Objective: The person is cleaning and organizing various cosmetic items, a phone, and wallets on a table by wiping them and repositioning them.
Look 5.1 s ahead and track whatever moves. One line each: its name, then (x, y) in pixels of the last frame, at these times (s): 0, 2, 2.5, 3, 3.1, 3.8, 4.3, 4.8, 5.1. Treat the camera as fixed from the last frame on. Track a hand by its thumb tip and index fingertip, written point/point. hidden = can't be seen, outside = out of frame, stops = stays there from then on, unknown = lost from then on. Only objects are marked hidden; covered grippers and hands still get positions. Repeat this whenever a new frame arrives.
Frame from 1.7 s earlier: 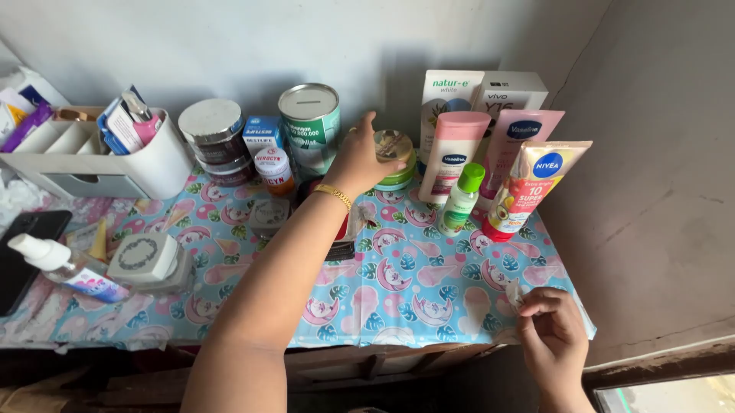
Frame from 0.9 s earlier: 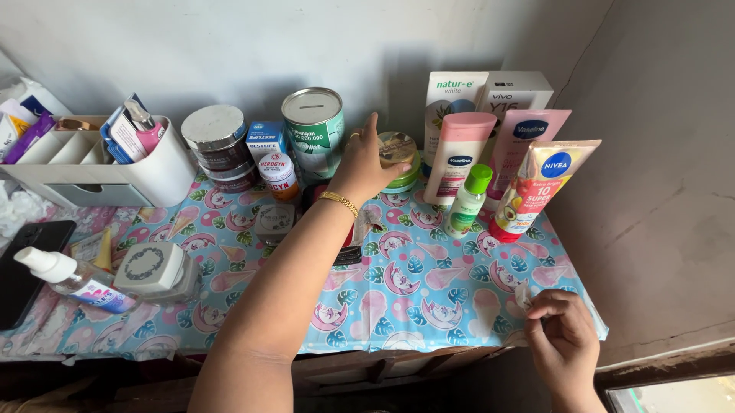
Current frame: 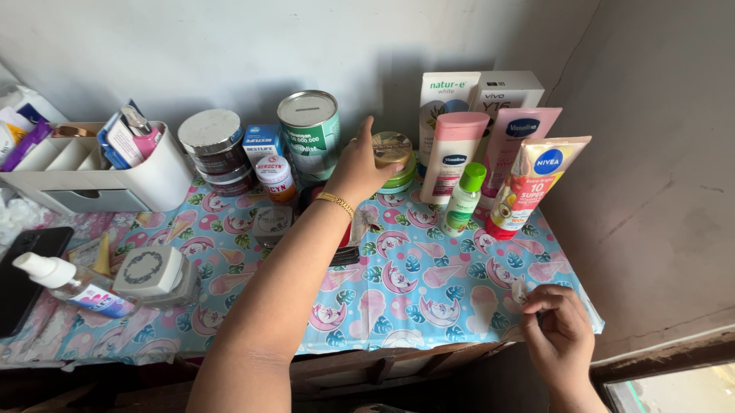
white square cream jar with wreath lid: (149, 273) hidden (190, 269) (208, 345) (221, 340) (221, 335) (212, 334) (211, 332) (198, 325)
small crumpled white tissue: (518, 291) hidden (465, 360) (279, 342) (243, 326) (213, 338) (193, 361) (186, 350) (230, 322)
left hand: (399, 166)/(369, 117) (130, 296)/(129, 264) (140, 279)/(174, 263) (204, 380)/(190, 319) (216, 371)/(203, 314) (223, 365)/(199, 304) (213, 360)/(175, 286) (217, 363)/(180, 286) (192, 354)/(180, 292)

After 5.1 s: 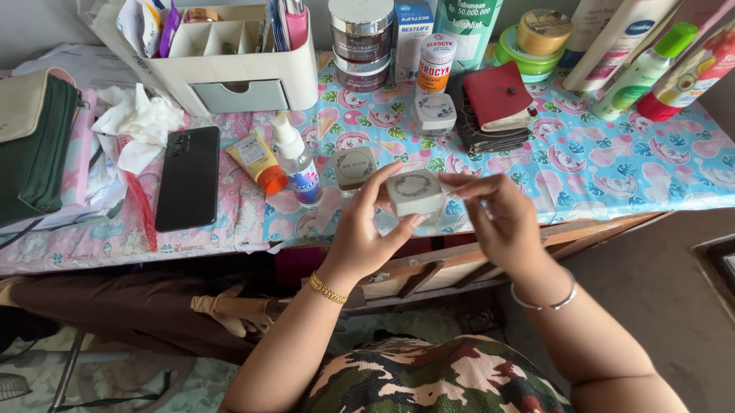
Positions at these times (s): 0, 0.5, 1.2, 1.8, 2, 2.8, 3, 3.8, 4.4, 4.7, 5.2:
white square cream jar with wreath lid: (416, 194) (401, 185) (397, 183) (401, 195) (394, 197) (397, 204) (401, 204) (396, 184) (387, 196) (387, 201) (389, 207)
small crumpled white tissue: (449, 189) (432, 192) (419, 203) (457, 213) (425, 222) (436, 206) (452, 193) (435, 198) (437, 192) (433, 205) (428, 166)
left hand: (421, 218)/(400, 161) (420, 217)/(386, 166) (418, 216)/(372, 162) (404, 222)/(385, 169) (394, 230)/(375, 165) (395, 233)/(378, 164) (398, 237)/(384, 165) (376, 207)/(370, 149) (395, 230)/(379, 155) (391, 233)/(380, 160) (397, 245)/(378, 174)
right hand: (468, 198)/(454, 196) (437, 206)/(427, 213) (428, 214)/(423, 216) (454, 216)/(459, 218) (431, 228)/(438, 234) (438, 207)/(440, 206) (452, 194)/(455, 193) (431, 197)/(440, 192) (428, 190)/(434, 185) (428, 204)/(432, 200) (425, 167)/(428, 161)

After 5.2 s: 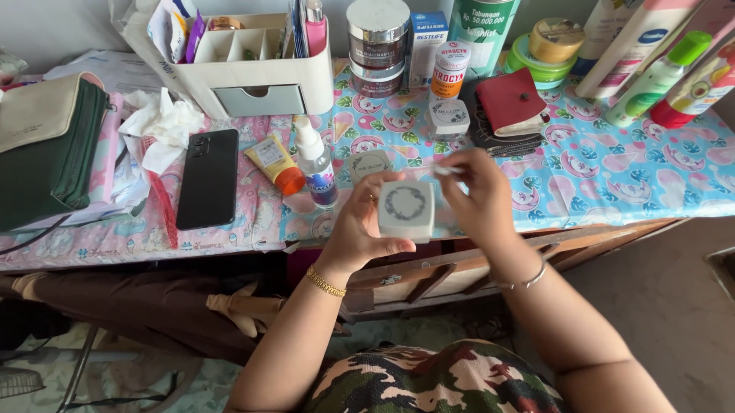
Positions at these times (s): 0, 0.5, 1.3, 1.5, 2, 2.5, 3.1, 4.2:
white square cream jar with wreath lid: (407, 210) (424, 195) (577, 152) (650, 138) (643, 90) (579, 99) (572, 104) (593, 97)
small crumpled white tissue: (443, 171) (431, 181) (410, 197) stops
left hand: (413, 248)/(395, 178) (423, 213)/(402, 172) (445, 233)/(431, 209) (407, 218)/(406, 210) (396, 212)/(392, 214) (392, 206)/(385, 215) (393, 207)/(384, 215) (384, 209)/(376, 217)
right hand: (441, 172)/(445, 165) (405, 223)/(436, 166) (592, 168)/(591, 119) (665, 151)/(644, 109) (635, 126)/(618, 68) (590, 119)/(566, 82) (588, 115)/(560, 82) (603, 118)/(601, 99)

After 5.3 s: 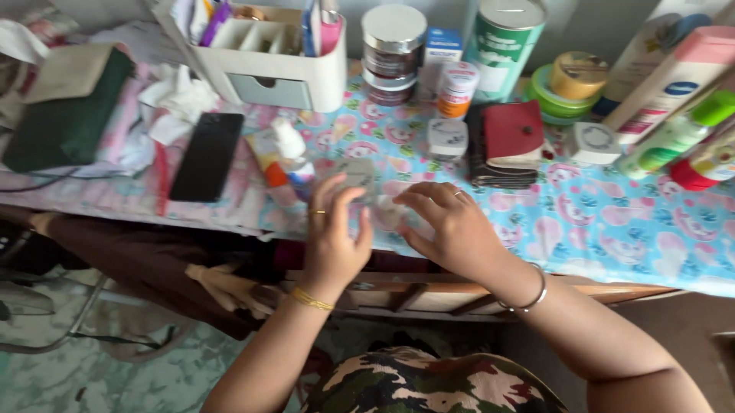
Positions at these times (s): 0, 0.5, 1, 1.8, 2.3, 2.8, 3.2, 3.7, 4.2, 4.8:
grey square MS Glow cream jar: (354, 177) (380, 185) (380, 182) (373, 176) (369, 182) (384, 192) (376, 191) (380, 197) (380, 197) (377, 203)
small crumpled white tissue: (389, 213) (419, 188) (385, 184) hidden hidden (408, 194) (393, 211) (400, 224) (430, 215) (412, 192)
left hand: (363, 207)/(363, 192) (374, 213)/(368, 180) (377, 209)/(360, 155) (376, 210)/(349, 151) (377, 211)/(349, 154) (377, 215)/(349, 157) (372, 219)/(346, 168) (375, 225)/(348, 178) (365, 219)/(351, 181) (351, 218)/(358, 176)
right hand: (404, 225)/(399, 198) (418, 197)/(423, 190) (382, 190)/(377, 177) (363, 193)/(357, 191) (366, 185)/(360, 184) (413, 197)/(413, 200) (389, 222)/(384, 218) (394, 230)/(393, 229) (426, 222)/(428, 222) (408, 198)/(410, 198)

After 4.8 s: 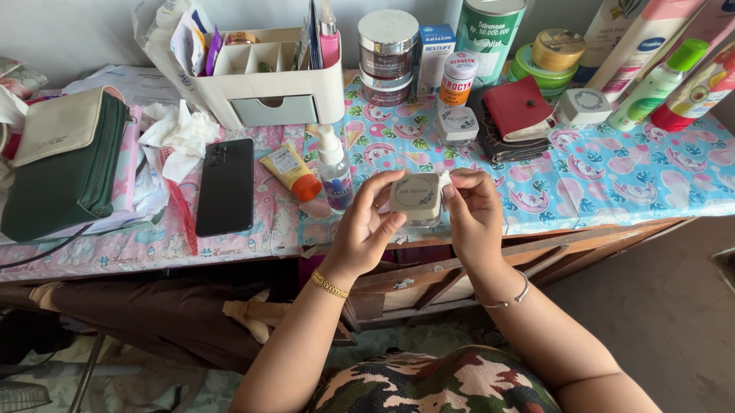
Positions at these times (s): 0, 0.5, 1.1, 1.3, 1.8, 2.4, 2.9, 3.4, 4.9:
grey square MS Glow cream jar: (416, 197) (397, 195) (399, 216) (409, 222) (406, 209) (404, 217) (403, 214) (424, 215) (669, 152)
small crumpled white tissue: (444, 181) (415, 211) (427, 203) (423, 191) (436, 201) (424, 197) (419, 189) (463, 216) (421, 195)
left hand: (405, 214)/(403, 173) (419, 221)/(389, 159) (426, 242)/(386, 177) (431, 253)/(399, 184) (424, 235)/(393, 182) (429, 244)/(391, 173) (425, 237)/(401, 168) (456, 232)/(418, 183) (555, 128)/(564, 71)
right hand: (448, 186)/(449, 185) (417, 219)/(421, 220) (429, 209)/(435, 209) (433, 200)/(438, 199) (437, 208)/(443, 209) (431, 201)/(431, 196) (417, 196)/(418, 189) (452, 211)/(456, 185) (659, 183)/(672, 132)

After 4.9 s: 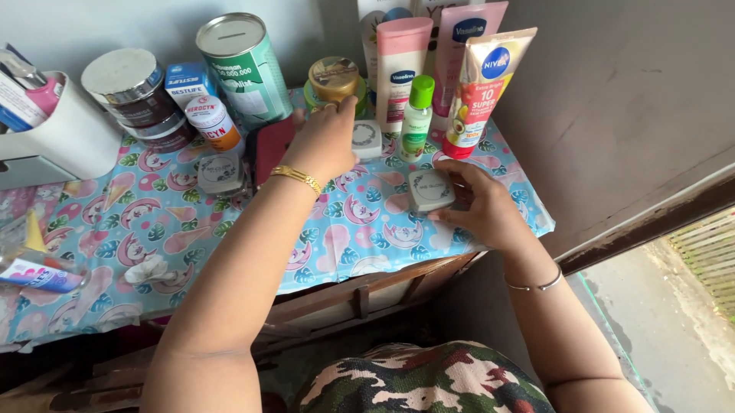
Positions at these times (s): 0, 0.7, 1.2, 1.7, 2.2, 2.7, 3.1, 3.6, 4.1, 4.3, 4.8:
white square cream jar with wreath lid: (364, 139) (384, 177) (396, 190) (404, 186) stops
clear spray bottle with white nozzle and blue label: (32, 271) (32, 271) (32, 271) (32, 271) (32, 271) (38, 250) (202, 196) (368, 78) (369, 94) stops
left hand: (353, 160)/(352, 100) (379, 204)/(382, 144) (397, 219)/(392, 153) (122, 364)/(138, 363) outside outside outside (32, 370)/(38, 368) (75, 368)/(74, 361) (73, 368)/(73, 366) (60, 364)/(65, 361)
right hand: (431, 220)/(438, 166) (431, 212)/(443, 160) (432, 213)/(445, 157) (529, 174)/(528, 173) (141, 257)/(142, 225) outside (181, 208)/(179, 177) (362, 71)/(368, 44) (363, 83)/(371, 67) (365, 87)/(372, 68) (372, 82)/(380, 64)

